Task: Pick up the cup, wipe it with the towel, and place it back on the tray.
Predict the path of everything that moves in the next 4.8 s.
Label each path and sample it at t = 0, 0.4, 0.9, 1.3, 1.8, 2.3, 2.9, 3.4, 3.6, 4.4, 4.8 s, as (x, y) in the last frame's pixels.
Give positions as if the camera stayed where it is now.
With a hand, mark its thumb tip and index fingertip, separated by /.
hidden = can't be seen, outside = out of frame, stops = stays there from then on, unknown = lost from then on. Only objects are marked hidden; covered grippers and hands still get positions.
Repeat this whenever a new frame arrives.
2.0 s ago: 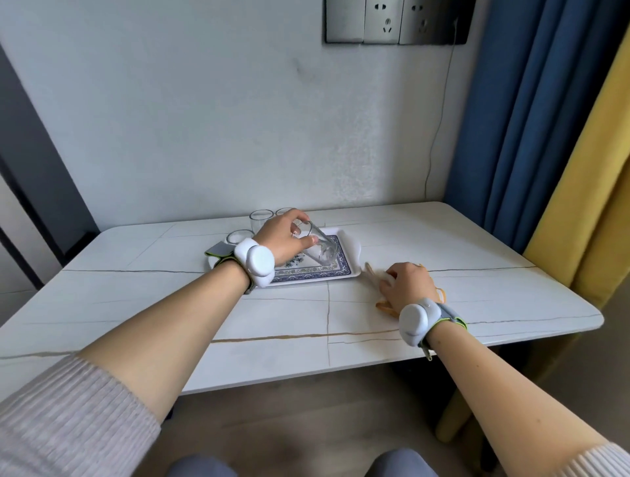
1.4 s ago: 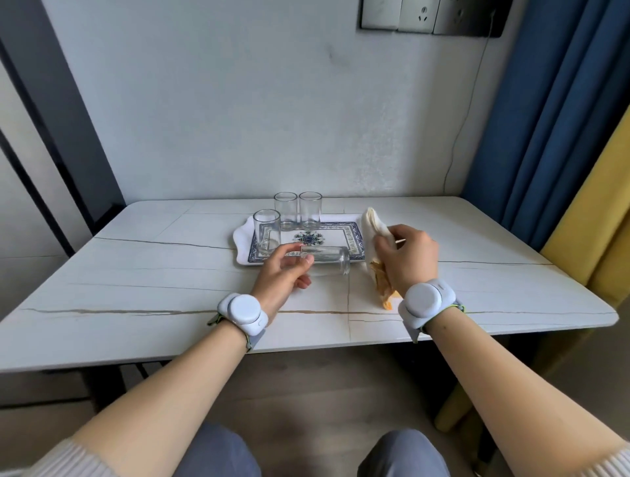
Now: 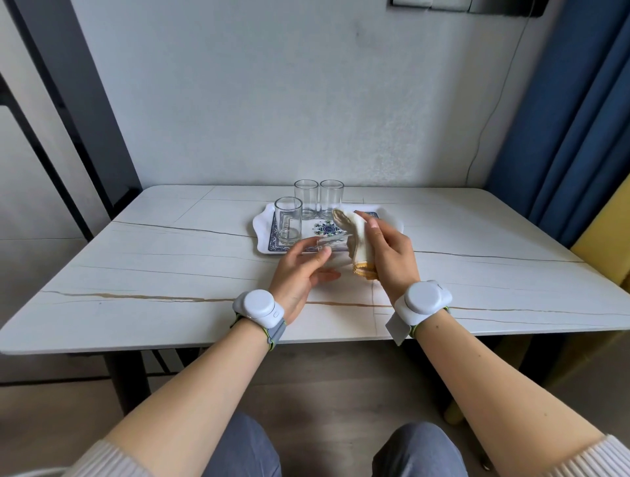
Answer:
clear glass cup: (335, 250) (330, 253) (340, 255) (339, 256) (339, 257) (341, 254) (338, 253) (328, 248) (328, 246) (325, 250) (318, 256)
white towel with orange trim: (358, 243) (355, 252) (363, 258) (360, 263) (361, 263) (360, 259) (359, 257) (350, 263) (350, 265) (344, 255) (355, 252)
left hand: (328, 249)/(326, 243) (331, 257)/(327, 240) (331, 246)/(334, 237) (340, 270)/(336, 243) (342, 267)/(336, 244) (338, 255)/(335, 245) (339, 266)/(330, 241) (345, 262)/(333, 246) (343, 256)/(330, 254) (339, 251)/(335, 243) (326, 259)/(319, 244)
right hand: (368, 221)/(353, 215) (362, 226)/(345, 220) (368, 225)/(359, 237) (363, 230)/(355, 239) (367, 227)/(359, 235) (367, 224)/(359, 233) (367, 223)/(360, 231) (361, 240)/(354, 254) (367, 238)/(362, 263) (359, 236)/(342, 234) (372, 238)/(352, 242)

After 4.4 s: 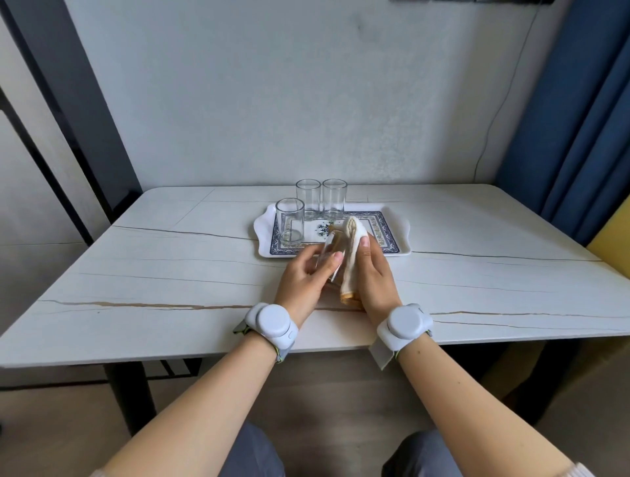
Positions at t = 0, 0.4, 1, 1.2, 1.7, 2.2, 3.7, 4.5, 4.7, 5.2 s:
clear glass cup: (329, 254) (321, 260) (330, 260) (328, 261) (328, 259) (328, 261) (307, 245) (307, 241) (315, 246) (313, 245)
white towel with orange trim: (348, 259) (360, 255) (352, 268) (351, 269) (352, 268) (352, 269) (322, 260) (332, 263) (336, 270) (336, 280)
left hand: (343, 254)/(339, 246) (330, 263)/(322, 247) (321, 249)/(323, 254) (326, 266)/(324, 245) (325, 265)/(323, 244) (321, 256)/(322, 249) (315, 258)/(317, 249) (317, 264)/(310, 244) (323, 269)/(311, 245) (323, 265)/(307, 244)
right hand: (364, 238)/(346, 236) (378, 240)/(356, 245) (357, 239)/(348, 238) (357, 239)/(347, 239) (358, 240)/(349, 241) (358, 240)/(349, 241) (329, 235)/(327, 227) (339, 229)/(326, 249) (337, 239)/(322, 257) (337, 240)/(338, 264)

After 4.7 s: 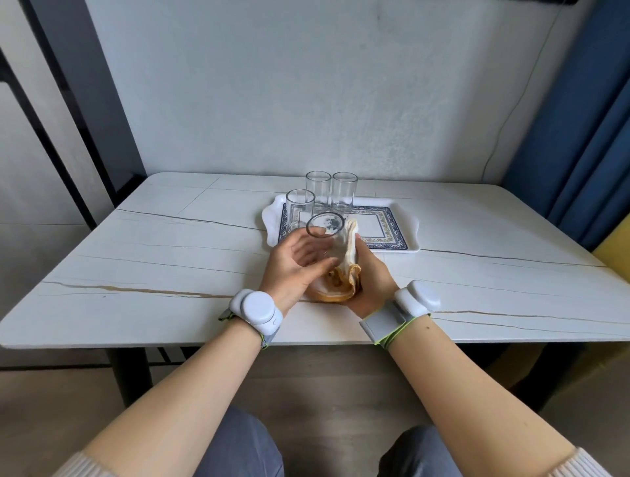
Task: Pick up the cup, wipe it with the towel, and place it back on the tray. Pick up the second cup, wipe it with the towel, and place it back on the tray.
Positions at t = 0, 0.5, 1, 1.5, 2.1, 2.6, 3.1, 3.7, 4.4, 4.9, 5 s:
clear glass cup: (327, 239) (325, 237) (340, 225) (380, 217) stops
clear glass cup: (344, 192) (344, 192) (344, 192) (344, 192) (344, 192) (344, 192) (347, 186) (343, 206) (325, 250) (338, 246) (340, 244)
white towel with orange trim: (345, 264) (344, 274) (391, 260) (415, 247) (417, 248) (414, 247) (414, 248) (415, 248) (345, 244) (358, 252) (358, 252)
left hand: (334, 263)/(323, 237) (333, 259)/(318, 236) (350, 242)/(332, 222) (387, 231)/(369, 215) (392, 230)/(373, 199) (355, 182)/(352, 158) (352, 182)/(352, 164) (337, 198)/(325, 191) (324, 242)/(325, 244) (339, 262)/(334, 235) (341, 252)/(333, 233)
right hand: (348, 232)/(331, 250) (348, 234)/(346, 258) (407, 229)/(390, 253) (436, 224)/(422, 248) (435, 225)/(428, 251) (430, 226)/(418, 248) (431, 226)/(424, 251) (429, 224)/(419, 248) (345, 242)/(346, 225) (363, 229)/(353, 244) (364, 230)/(354, 240)

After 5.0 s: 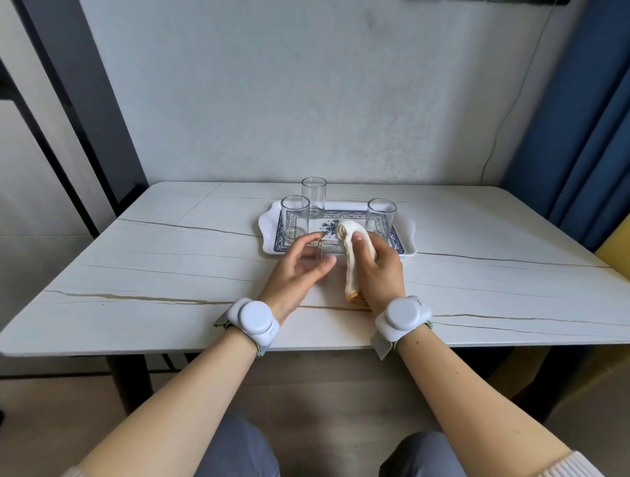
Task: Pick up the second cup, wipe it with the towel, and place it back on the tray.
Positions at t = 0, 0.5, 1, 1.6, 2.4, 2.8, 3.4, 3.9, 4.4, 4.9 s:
clear glass cup: (333, 249) (336, 252) (337, 256) (336, 257) (339, 257) (333, 253) (312, 241) (310, 240) (320, 249) (315, 256)
white towel with orange trim: (351, 256) (356, 259) (356, 259) (357, 261) (361, 262) (359, 265) (346, 280) (322, 230) (354, 230) (340, 254)
left hand: (334, 256)/(327, 238) (334, 260)/(329, 243) (330, 255)/(328, 246) (330, 260)/(332, 251) (342, 273)/(332, 247) (346, 276)/(335, 236) (323, 250)/(310, 234) (311, 243)/(310, 239) (323, 251)/(320, 231) (324, 255)/(323, 243)
right hand: (358, 234)/(347, 244) (363, 236)/(353, 240) (365, 236)/(356, 243) (364, 236)/(355, 243) (368, 237)/(358, 247) (368, 237)/(349, 246) (349, 244)/(342, 271) (323, 228)/(326, 217) (370, 208)/(351, 218) (329, 231)/(323, 238)

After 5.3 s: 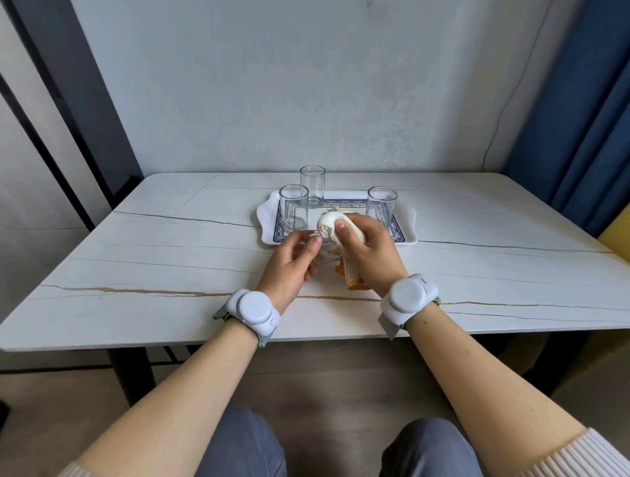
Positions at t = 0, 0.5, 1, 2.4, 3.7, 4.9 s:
clear glass cup: (323, 244) (326, 244) (328, 245) (309, 224) (315, 229) (352, 208)
white towel with orange trim: (344, 245) (348, 246) (348, 246) (334, 244) (368, 256) (393, 255)
left hand: (319, 238)/(320, 237) (323, 246)/(324, 236) (323, 243)/(323, 238) (314, 240)/(311, 230) (331, 241)/(311, 222) (339, 220)/(340, 216)
right hand: (337, 219)/(331, 230) (343, 216)/(338, 236) (344, 215)/(340, 236) (346, 226)/(334, 227) (374, 229)/(368, 247) (402, 231)/(399, 251)

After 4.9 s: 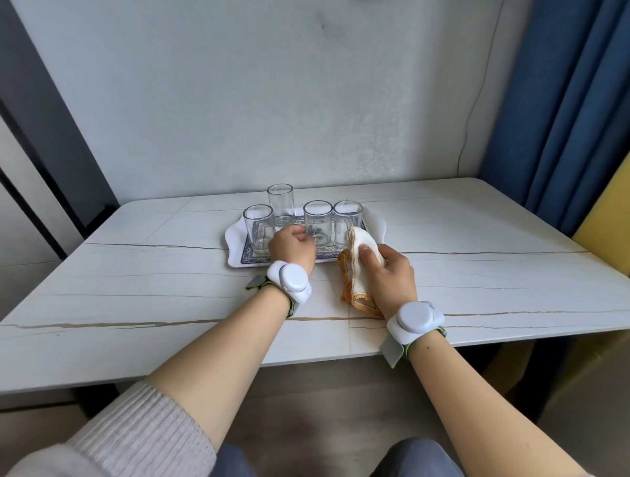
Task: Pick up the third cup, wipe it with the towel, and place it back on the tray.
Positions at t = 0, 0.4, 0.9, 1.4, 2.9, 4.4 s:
clear glass cup: (318, 224) (324, 211) (336, 202) stops
clear glass cup: (282, 204) (282, 204) (282, 204) (282, 204) (291, 252) (290, 264)
white towel with orange trim: (359, 269) (358, 270) (359, 269) (359, 272) (365, 261) (313, 261)
left hand: (307, 237)/(308, 233) (306, 200)/(316, 223) (316, 191)/(329, 217) (293, 183)/(283, 176) (281, 256)/(271, 242) (292, 268)/(287, 253)
right hand: (366, 245)/(366, 264) (364, 245)/(364, 262) (366, 245)/(365, 263) (367, 247)/(362, 262) (373, 240)/(378, 243) (319, 231)/(310, 245)

